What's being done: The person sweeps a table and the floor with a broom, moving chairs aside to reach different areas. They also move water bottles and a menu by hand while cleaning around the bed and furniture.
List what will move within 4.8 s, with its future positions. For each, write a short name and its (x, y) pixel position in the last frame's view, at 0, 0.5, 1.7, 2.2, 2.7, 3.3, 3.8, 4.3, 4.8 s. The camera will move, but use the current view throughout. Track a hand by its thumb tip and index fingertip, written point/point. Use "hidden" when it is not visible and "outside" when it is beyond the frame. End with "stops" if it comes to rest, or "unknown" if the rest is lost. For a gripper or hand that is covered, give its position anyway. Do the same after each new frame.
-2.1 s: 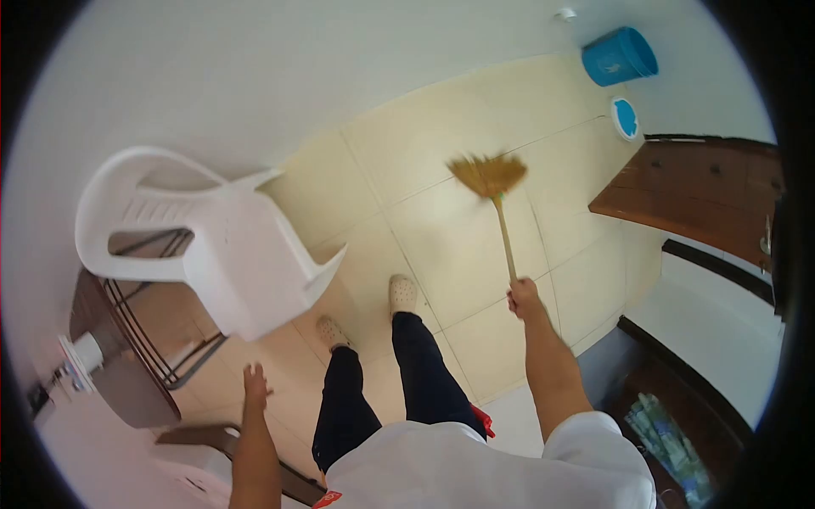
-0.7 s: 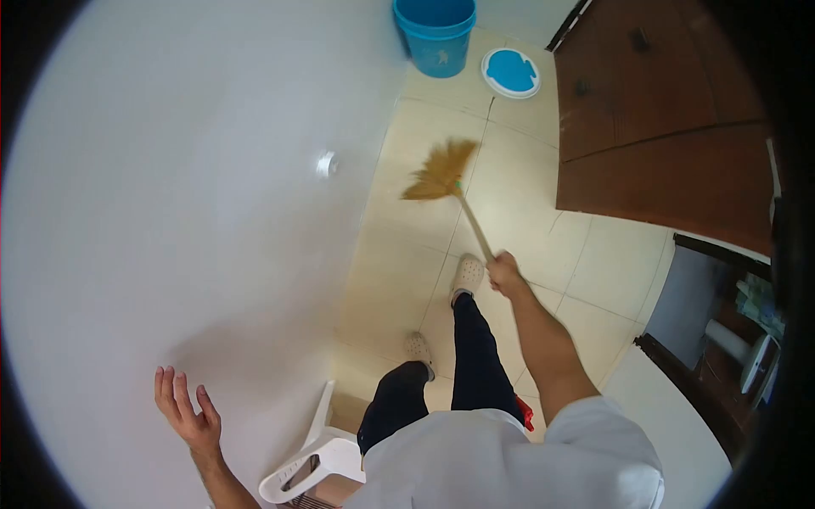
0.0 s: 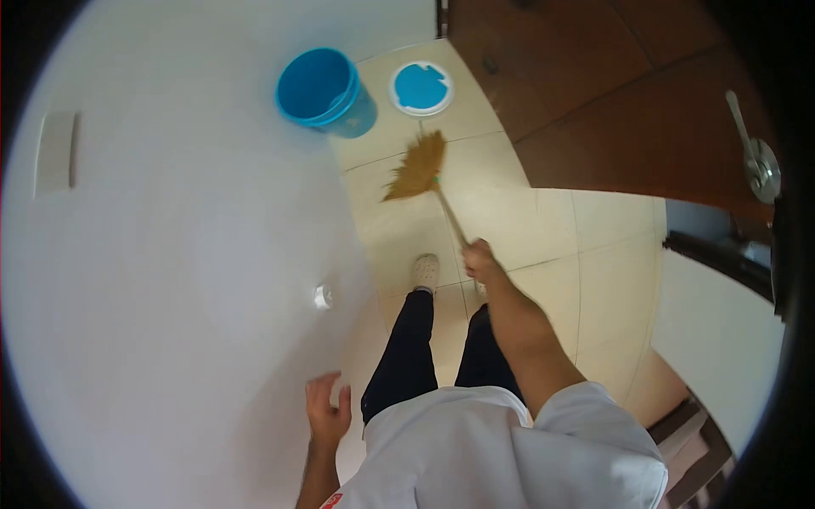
straw broom with wooden handle: (438, 191) (570, 309) (558, 380) (515, 357) (623, 263) (580, 380) (655, 328) (617, 389) (674, 250)
brown wooden door with silver lever handle: (618, 89) (618, 89) outside outside outside stops
left hand: (344, 388)/(338, 376) (733, 198)/(755, 136) (610, 171)/(599, 137) (410, 20)/(394, 0) (400, 75)/(411, 50) (584, 326)/(592, 284) (613, 348)/(623, 314) (675, 285)/(669, 263) (651, 265)/(643, 246)
right hand: (464, 250)/(465, 250) (534, 407)/(537, 404) (497, 447)/(499, 441) (488, 339)/(485, 345) (575, 347)/(571, 337) (556, 379)/(553, 376) (612, 394)/(611, 385) (600, 401)/(598, 400) (639, 307)/(640, 300)

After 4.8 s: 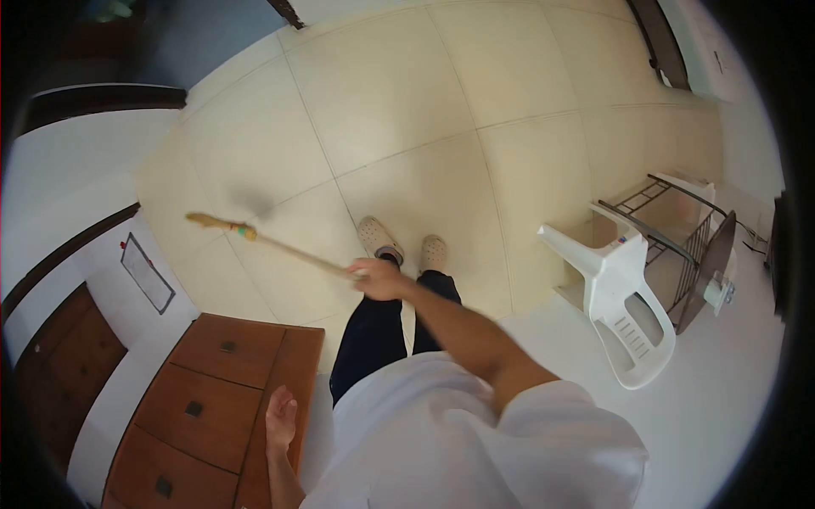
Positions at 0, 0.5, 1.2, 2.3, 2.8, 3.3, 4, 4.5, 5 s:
straw broom with wooden handle: (261, 238) (526, 255) (422, 236) (487, 155) (651, 157) (589, 65) (394, 4) (198, 142) (131, 280)
left hand: (293, 400)/(284, 389) (302, 378)/(294, 365) (301, 374)/(292, 361) (294, 335)/(285, 320) (418, 307)/(407, 298) (478, 317)/(458, 308) (339, 372)/(331, 364) (359, 391)/(355, 385) (282, 389)/(285, 384)
right hand: (356, 284)/(349, 270) (527, 306)/(529, 302) (500, 349)/(497, 337) (552, 296)/(547, 281) (652, 194)/(654, 198) (610, 123)/(610, 118) (414, 53)/(417, 52) (233, 166)/(235, 159) (146, 278)/(148, 277)

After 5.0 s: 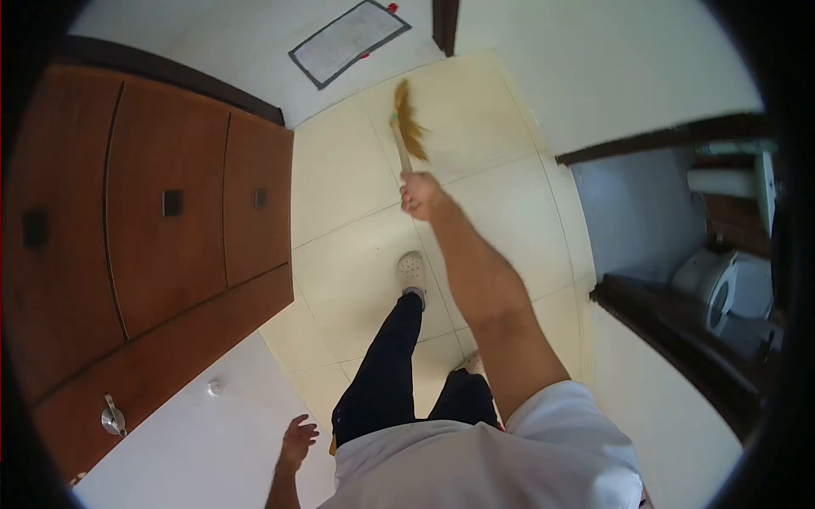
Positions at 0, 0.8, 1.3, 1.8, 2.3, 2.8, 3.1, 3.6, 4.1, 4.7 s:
straw broom with wooden handle: (399, 134) outside (577, 357) (473, 257) (531, 182) (387, 39) (368, 162) (437, 321) (432, 369) (388, 369)
left hand: (313, 432)/(309, 420) (293, 385)/(293, 376) (296, 377)/(297, 368) (291, 374)/(290, 363) (293, 386)/(292, 378) (468, 440)/(459, 430) (513, 428)/(504, 424) (578, 466)/(572, 466) (609, 439)/(605, 437) (623, 429)/(619, 427)
right hand: (403, 182)/(405, 186) (435, 66)/(437, 83) (552, 425)/(550, 426) (426, 310)/(422, 308) (569, 281)/(565, 283) (429, 74)/(433, 77) (511, 215)/(509, 202) (484, 291)/(484, 286) (512, 379)/(508, 364) (428, 339)/(424, 333)

